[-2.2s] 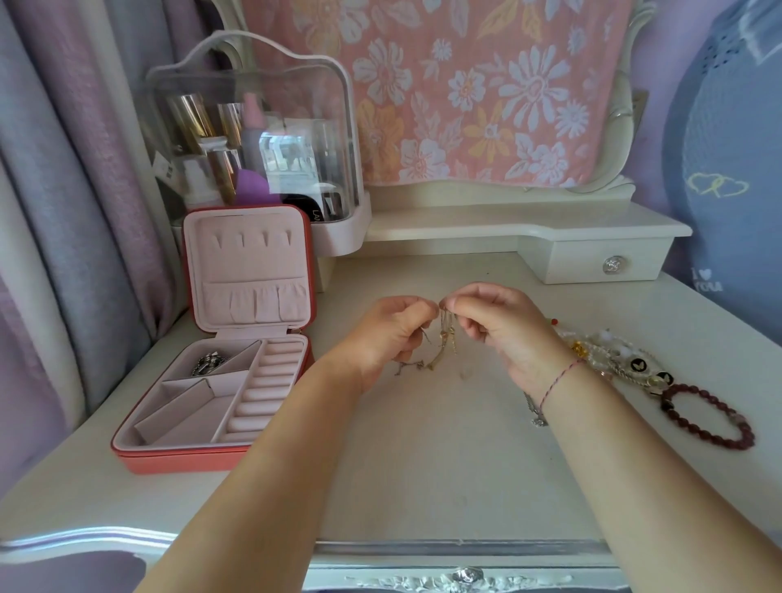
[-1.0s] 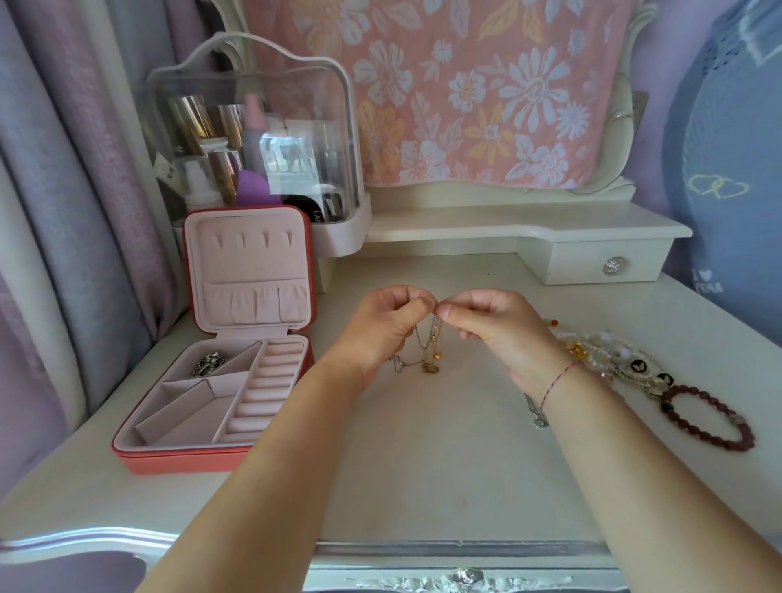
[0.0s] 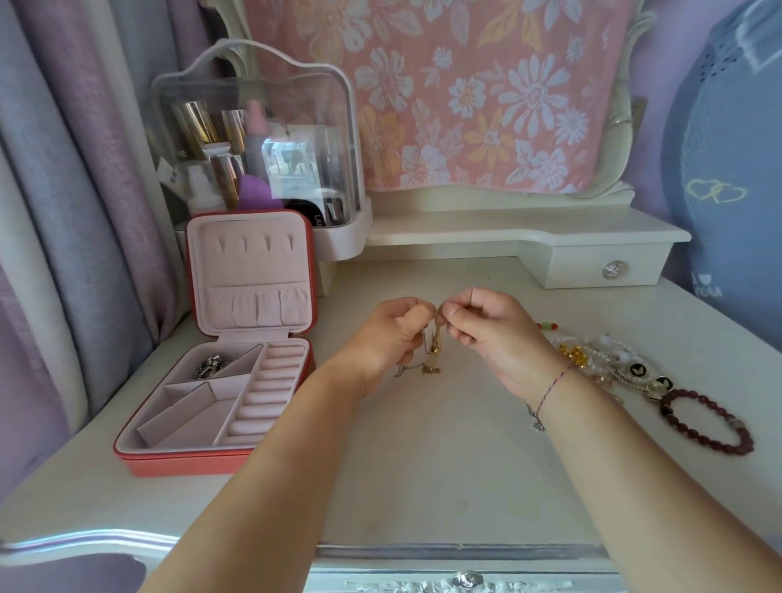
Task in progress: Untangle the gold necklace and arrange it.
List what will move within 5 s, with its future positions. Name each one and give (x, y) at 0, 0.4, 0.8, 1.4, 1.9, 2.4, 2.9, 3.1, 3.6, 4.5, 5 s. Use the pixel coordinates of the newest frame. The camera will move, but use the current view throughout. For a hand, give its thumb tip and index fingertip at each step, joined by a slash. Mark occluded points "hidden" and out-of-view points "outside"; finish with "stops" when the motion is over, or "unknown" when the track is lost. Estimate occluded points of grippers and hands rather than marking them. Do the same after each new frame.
tangled gold necklace: (431, 346) (445, 343) (437, 346) (435, 331) (434, 328) (433, 321) (433, 324) (432, 320) (427, 325) (423, 336) (421, 342)
left hand: (429, 311)/(436, 325) (439, 303)/(443, 319) (443, 316)/(449, 317) (415, 295)/(428, 304) (376, 286)/(380, 290) (380, 284)/(381, 290) (381, 284)/(381, 293) (380, 285)/(379, 294) (382, 290)/(380, 304) (436, 309)/(430, 305) (432, 316)/(443, 310)
right hand: (445, 309)/(440, 314) (454, 301)/(452, 303) (464, 292)/(459, 297) (482, 291)/(477, 292) (493, 296)/(493, 294) (486, 296)/(488, 294) (488, 296)/(492, 296) (486, 302)/(487, 301) (476, 302)/(481, 302) (462, 283)/(469, 290) (464, 287)/(469, 290)

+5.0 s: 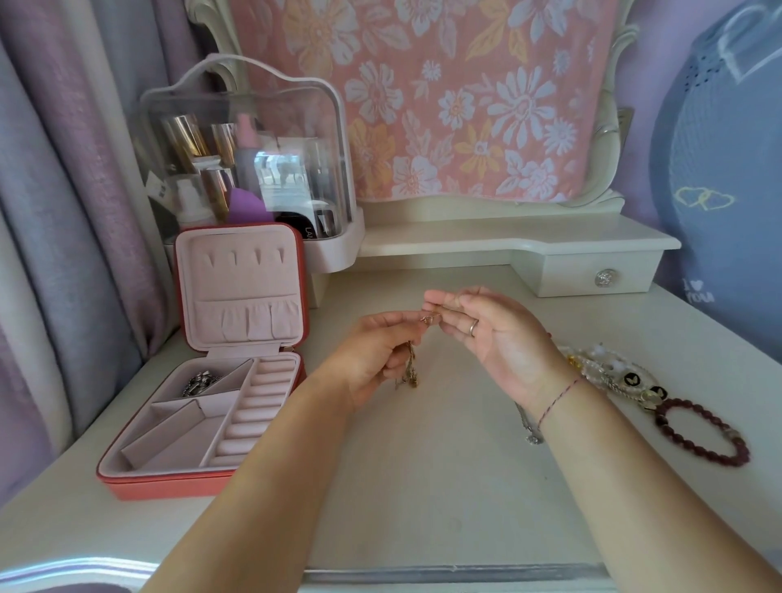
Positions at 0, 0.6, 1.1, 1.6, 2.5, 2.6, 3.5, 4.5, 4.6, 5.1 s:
left hand: (425, 328)/(436, 322) (427, 339)/(447, 332) (427, 343)/(448, 337) (421, 347)/(448, 336) (416, 333)/(434, 328) (423, 334)/(437, 328) (413, 317)/(431, 314) (421, 313)/(422, 335) (412, 306)/(415, 332) (390, 294)/(405, 321)
right hand: (456, 299)/(460, 302) (471, 296)/(470, 299) (469, 304)/(475, 305) (456, 307)/(462, 300) (435, 321)/(435, 317) (441, 320)/(443, 321) (426, 330)/(427, 333) (472, 289)/(471, 300) (478, 289)/(474, 300) (489, 289)/(485, 302)

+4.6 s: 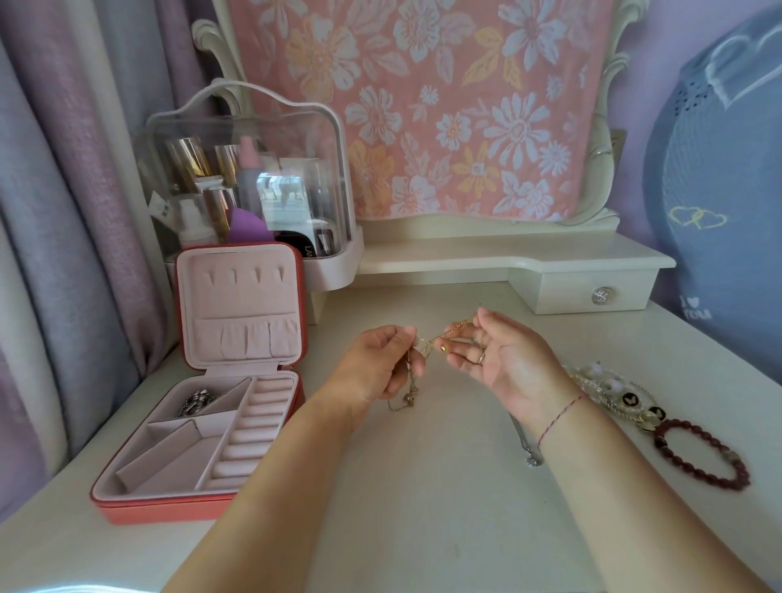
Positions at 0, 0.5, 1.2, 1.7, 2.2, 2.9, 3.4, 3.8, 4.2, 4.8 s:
tangled gold necklace: (418, 362) (419, 365) (407, 379) (403, 378) (411, 375) (395, 386) (394, 387) (423, 383) (433, 385) (427, 372)
left hand: (410, 325)/(414, 351) (389, 313)/(403, 339) (380, 296)/(393, 322) (396, 300)/(400, 329) (391, 312)/(404, 339) (391, 319)/(406, 335) (379, 320)/(395, 335) (421, 338)/(414, 356) (427, 368)/(428, 362) (417, 334)/(424, 337)
right hand: (476, 308)/(472, 320) (486, 308)/(482, 321) (441, 340)/(442, 350) (411, 386)/(411, 365) (417, 357)/(414, 361) (411, 385)/(410, 371) (417, 375)/(414, 388) (452, 325)/(448, 332) (452, 327)/(452, 320) (429, 344)/(430, 343)

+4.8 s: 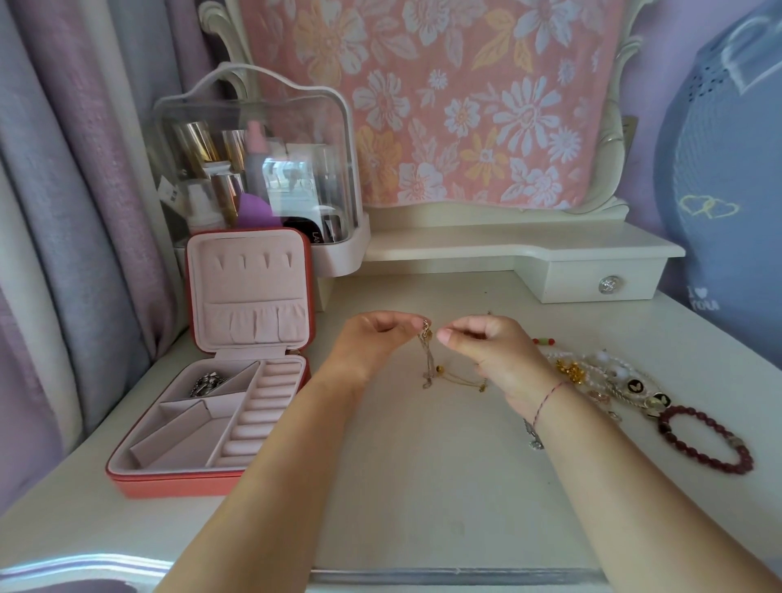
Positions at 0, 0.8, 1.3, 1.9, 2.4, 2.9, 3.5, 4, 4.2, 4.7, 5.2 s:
tangled gold necklace: (434, 357) (444, 351) (459, 357) (450, 350) (451, 353) (431, 333) (437, 353) (444, 345) (443, 350) (454, 351) (454, 347)
left hand: (424, 320)/(430, 322) (373, 303)/(392, 313) (381, 307)/(387, 318) (435, 327)/(441, 335) (449, 326)/(451, 331) (412, 299)/(419, 303) (433, 315)/(440, 320) (423, 314)/(441, 313) (425, 305)/(433, 329) (459, 342)/(457, 344) (438, 324)/(432, 329)
right hand: (435, 330)/(437, 329) (475, 301)/(480, 306) (473, 297)/(477, 300) (465, 293)/(465, 294) (469, 290)/(469, 290) (488, 294)/(487, 298) (435, 309)/(429, 313) (471, 294)/(472, 291) (466, 297)/(466, 299) stops

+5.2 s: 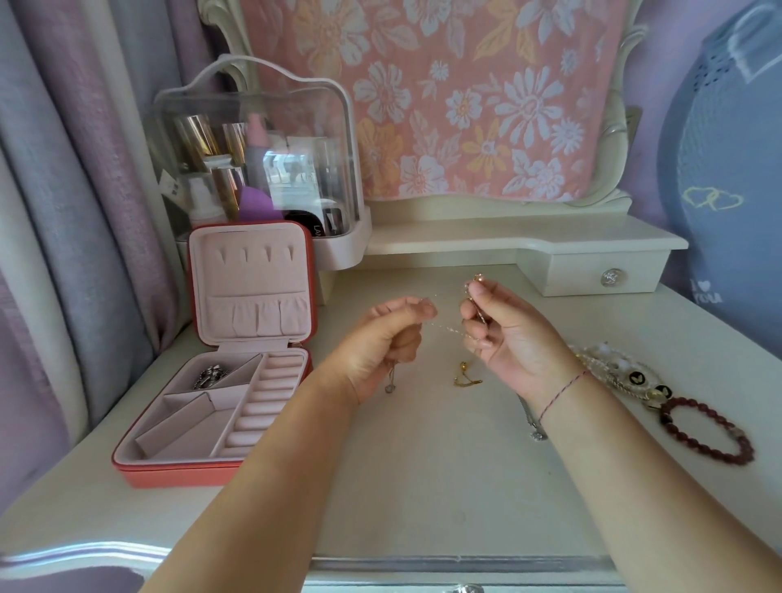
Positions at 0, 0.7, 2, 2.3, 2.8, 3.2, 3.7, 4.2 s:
tangled gold necklace: (456, 339) (442, 329) (433, 303) (430, 315) (421, 327) (417, 328) (404, 356) (405, 362)
left hand: (440, 316)/(433, 321) (395, 275)/(397, 289) (357, 264)/(368, 254) (369, 273)/(389, 275) (352, 279)/(344, 300) (361, 276)/(360, 304) (391, 280)/(407, 300) (415, 293)/(433, 312)
right hand: (468, 287)/(471, 291) (482, 276)/(486, 280) (504, 277)/(508, 281) (490, 283)/(500, 285) (503, 277)/(510, 279) (511, 269)/(516, 271) (435, 351)/(434, 352) (415, 335)/(419, 340)

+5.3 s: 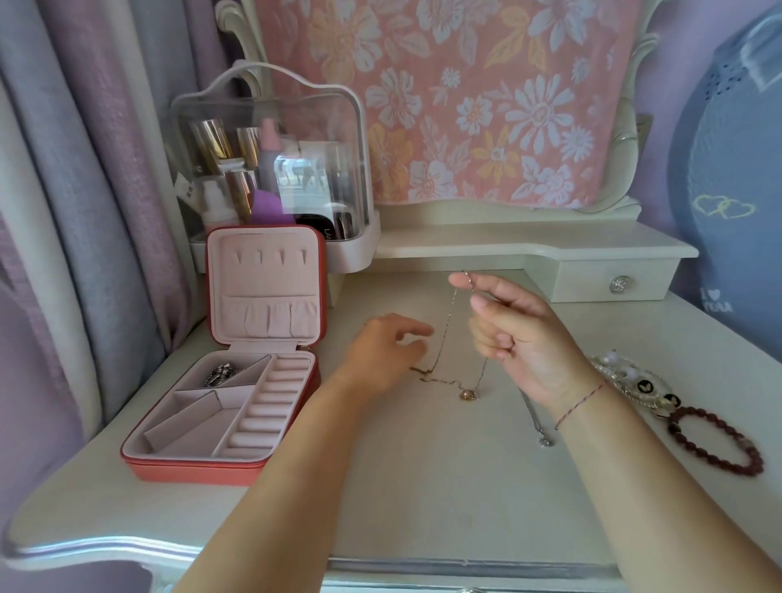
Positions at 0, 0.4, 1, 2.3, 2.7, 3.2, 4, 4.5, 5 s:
tangled gold necklace: (440, 364) (448, 371) (427, 362) (431, 351) (431, 349) (427, 352) stops
left hand: (422, 342)/(436, 329) (434, 339)/(437, 349) (420, 312)/(431, 322) (418, 299)/(429, 306) (421, 295)/(432, 301) (407, 290)/(419, 297) (408, 297)/(419, 313) (412, 294)/(425, 304) (419, 295)/(432, 308)
right hand: (472, 302)/(449, 279) (472, 303)/(462, 299) (429, 345)/(426, 350) (442, 342)/(448, 339) (430, 338)/(436, 335) (431, 327)/(437, 341) (447, 300)/(445, 335) (446, 327)/(435, 326) (438, 331)/(431, 336)

